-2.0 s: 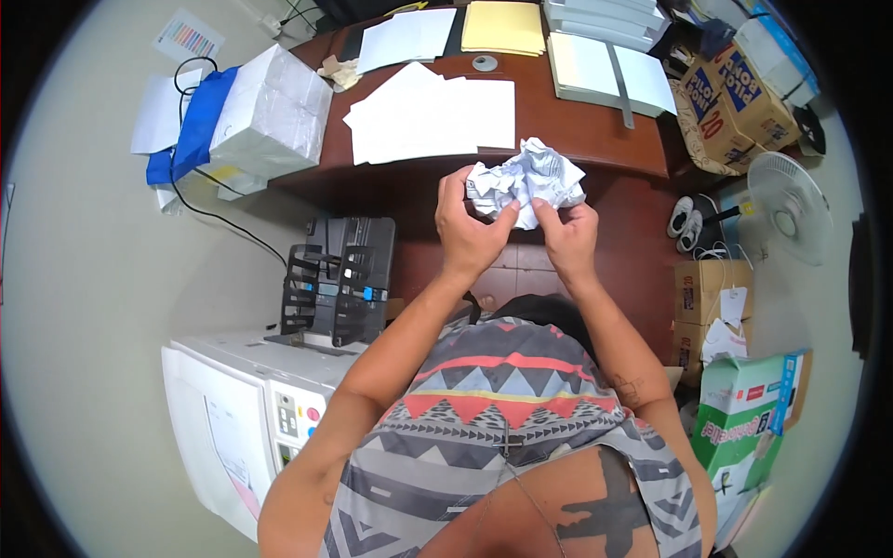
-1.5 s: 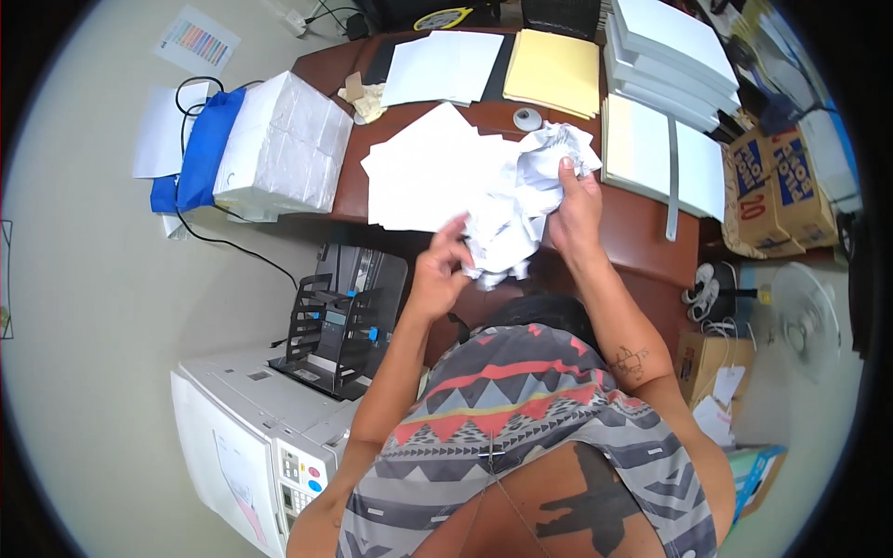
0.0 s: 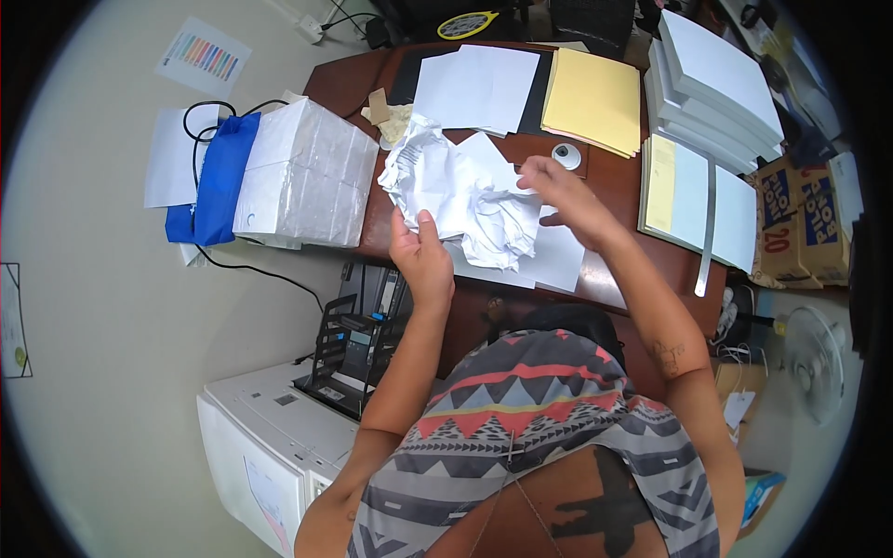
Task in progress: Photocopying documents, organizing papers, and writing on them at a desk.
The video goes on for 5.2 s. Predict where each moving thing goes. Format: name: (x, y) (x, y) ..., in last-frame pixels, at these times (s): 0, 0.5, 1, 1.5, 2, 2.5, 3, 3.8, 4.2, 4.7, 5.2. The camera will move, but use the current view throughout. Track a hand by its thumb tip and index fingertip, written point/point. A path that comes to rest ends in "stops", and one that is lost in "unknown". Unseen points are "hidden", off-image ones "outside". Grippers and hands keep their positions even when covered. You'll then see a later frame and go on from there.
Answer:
crumpled white printed sheet: (449, 193) (458, 210) (507, 236) (513, 214) (530, 235) (520, 237) (519, 196) (535, 220) (517, 223) (462, 214) (392, 192)
left hand: (426, 212)/(415, 192) (410, 222)/(404, 205) (493, 252)/(480, 224) (459, 229)/(457, 224) (497, 269)/(499, 233) (473, 287)/(494, 241) (481, 228)/(482, 211) (486, 214)/(490, 199) (475, 216)/(472, 199) (456, 210)/(442, 189) (367, 222)/(348, 213)
right hand: (516, 192)/(526, 168) (544, 197)/(537, 189) (522, 211)/(513, 212) (547, 191)/(543, 194) (566, 212)/(554, 204) (546, 245)/(524, 215) (560, 178)/(553, 168) (549, 181)/(541, 171) (522, 184)/(520, 142) (518, 202)/(525, 191) (655, 140)/(637, 131)

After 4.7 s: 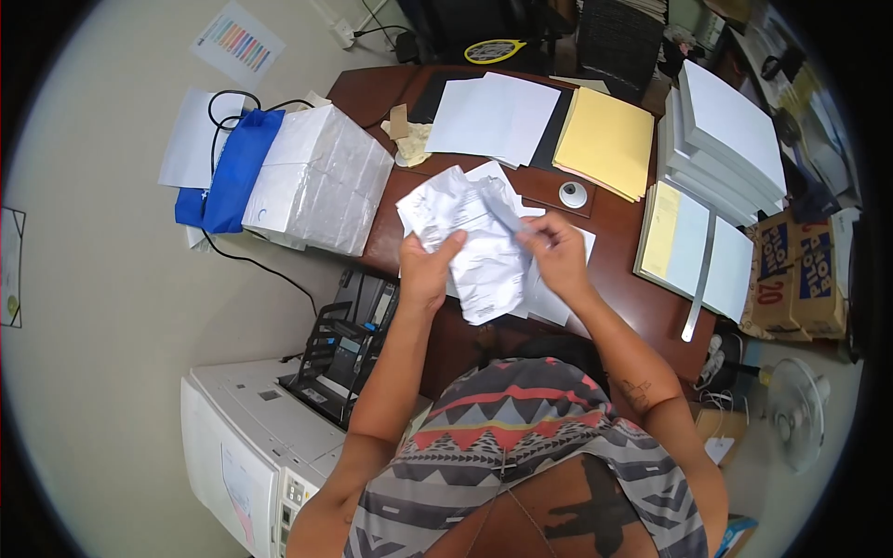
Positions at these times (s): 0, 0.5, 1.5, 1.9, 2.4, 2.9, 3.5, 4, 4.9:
crumpled white printed sheet: (467, 240) (403, 209) (456, 224) (518, 163) (497, 171) (428, 168) (538, 195) (530, 220) (527, 252)
crumpled white sheet: hidden (602, 172) (518, 210) (627, 127) (512, 133) (558, 157) hidden hidden hidden
left hand: (463, 235)/(452, 214) (376, 235)/(359, 224) (457, 226)/(466, 219) (502, 210)/(493, 149) (550, 228)/(529, 191) (429, 217)/(439, 217) (496, 229)/(492, 204) (331, 476)/(296, 454) outside
right hand: (522, 235)/(530, 225) (659, 190)/(643, 179) (544, 221)/(538, 214) (666, 204)/(657, 199) (555, 241)/(543, 241) (605, 190)/(601, 175) (510, 246)/(502, 218) (510, 244)/(510, 227) (278, 519)/(265, 517)

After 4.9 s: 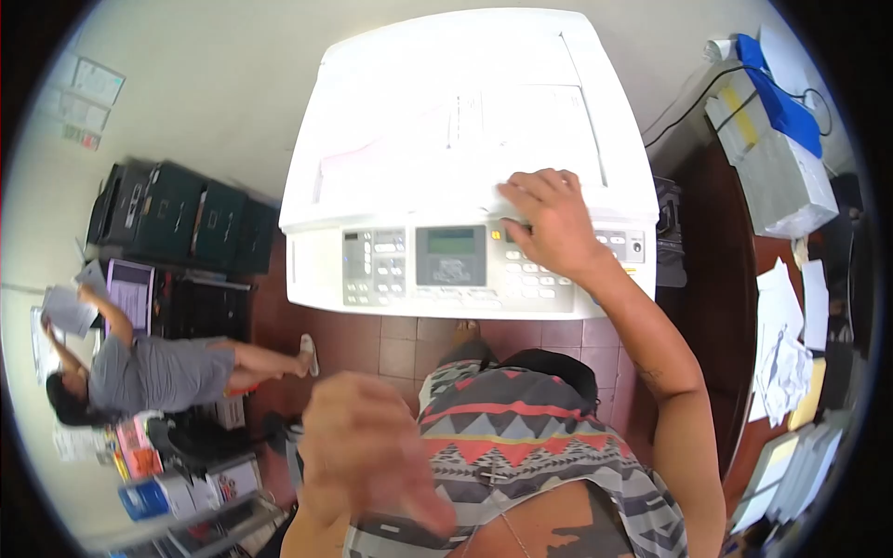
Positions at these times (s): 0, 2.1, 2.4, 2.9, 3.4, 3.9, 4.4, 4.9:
photocopier lid: (460, 119) outside outside stops
printed prescription form: hidden (401, 59) (432, 42) (565, 26) (746, 337) (695, 402) (733, 405) (760, 413)
left hand: (457, 483)/(401, 493) outside outside (396, 103)/(463, 86) (689, 332)/(699, 305) (690, 360)/(694, 351) (731, 359)/(734, 353) (760, 372)/(762, 366)
right hand: (515, 222)/(509, 194) (462, 52)/(453, 51) (513, 19)/(504, 18) (692, 118)/(674, 93) (719, 403)/(738, 373) (727, 441)/(726, 431) (745, 441)/(745, 441) (762, 448)/(763, 447)

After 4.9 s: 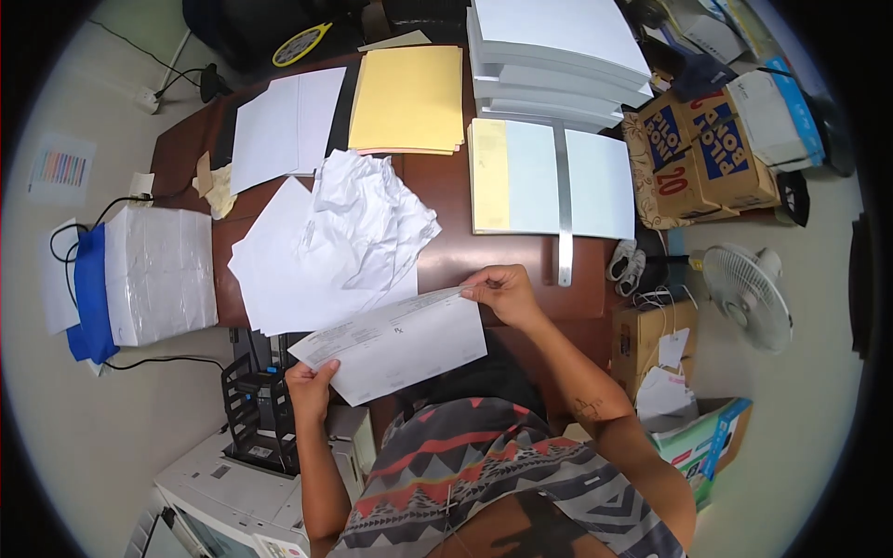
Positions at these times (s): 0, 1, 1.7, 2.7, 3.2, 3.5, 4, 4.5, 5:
printed prescription form: (393, 345) (408, 321) (419, 272) (475, 320) (517, 332) (564, 332) (523, 334) (469, 305) (449, 317)
blue marker: hidden hidden hidden hidden hidden hidden (746, 457) (573, 342) (505, 278)
left hand: (335, 362)/(331, 349) (354, 343)/(347, 329) (347, 296)/(341, 276) (429, 312)/(433, 293) (528, 359)/(535, 348) (545, 355)/(538, 343) (488, 346)/(486, 338) (415, 325)/(393, 316) (468, 309)/(450, 286)
right hand: (463, 294)/(463, 289) (482, 174)/(497, 138) (581, 250)/(583, 241) (676, 401)/(672, 401) (710, 464)/(712, 465) (708, 422)/(708, 423) (747, 443)/(744, 441) (572, 336)/(562, 335) (506, 269)/(504, 271)

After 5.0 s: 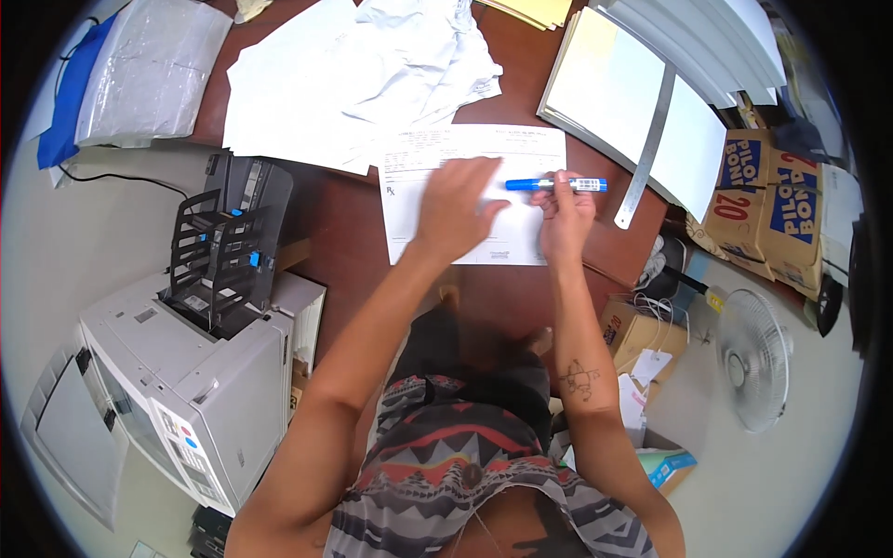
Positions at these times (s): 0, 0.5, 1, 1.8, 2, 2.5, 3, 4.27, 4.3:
printed prescription form: (472, 195) (483, 194) (466, 198) (463, 199) (463, 196) (470, 207) (471, 201) (315, 13) (310, 13)
blue marker: (555, 184) (584, 189) (585, 202) (563, 232) (551, 228) (540, 207) (558, 220) outside outside
left hand: (498, 197)/(492, 155) (509, 234)/(509, 239) (508, 229)/(496, 222) (509, 225)/(503, 212) (508, 223)/(503, 210) (510, 211)/(510, 200) (489, 192)/(496, 152) outside outside
right hand: (562, 174)/(557, 177) (591, 171)/(578, 182) (574, 189)/(585, 186) (557, 222)/(562, 217) (540, 223)/(544, 219) (517, 201)/(522, 200) (554, 209)/(558, 208) outside outside

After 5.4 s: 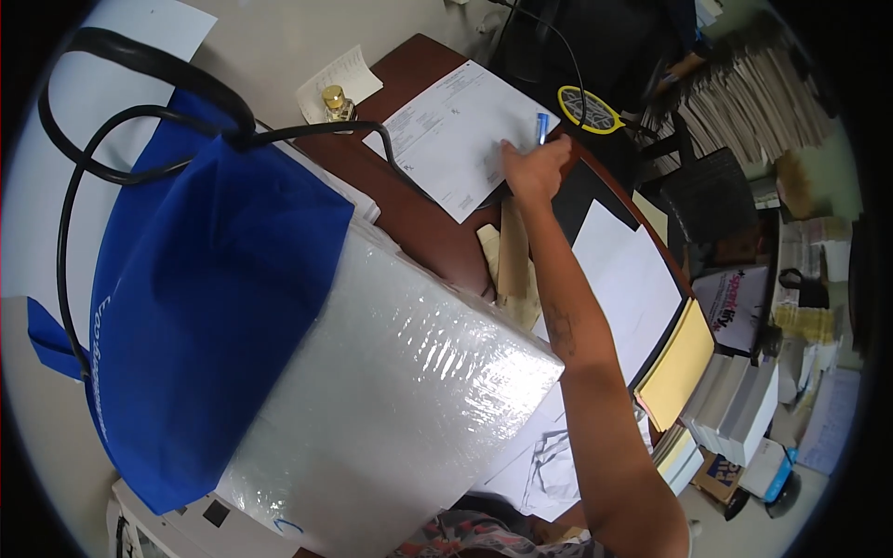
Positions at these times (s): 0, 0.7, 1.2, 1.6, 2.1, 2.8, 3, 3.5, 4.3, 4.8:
blue marker: (541, 131) (474, 142) stops
light blue paper sheet: (681, 463) (681, 463) (681, 463) (681, 463) (655, 467) (674, 473) stops
left hand: (473, 449)/(458, 400) (471, 459)/(459, 422) (456, 437)/(451, 416) (617, 480)/(627, 470) (663, 483)/(670, 477) (659, 478)/(669, 470) (659, 479)/(669, 469) (658, 478)/(669, 470) (660, 498)/(670, 484) (472, 467)/(451, 420)
right hand: (515, 146)/(557, 136) (511, 181)/(542, 144) (680, 485)/(682, 481) (672, 479)/(680, 470) (693, 460)/(703, 454) (686, 494)/(692, 491) (674, 497)/(682, 495) (672, 496)/(679, 494) (662, 506)/(667, 500) (614, 498)/(617, 496)

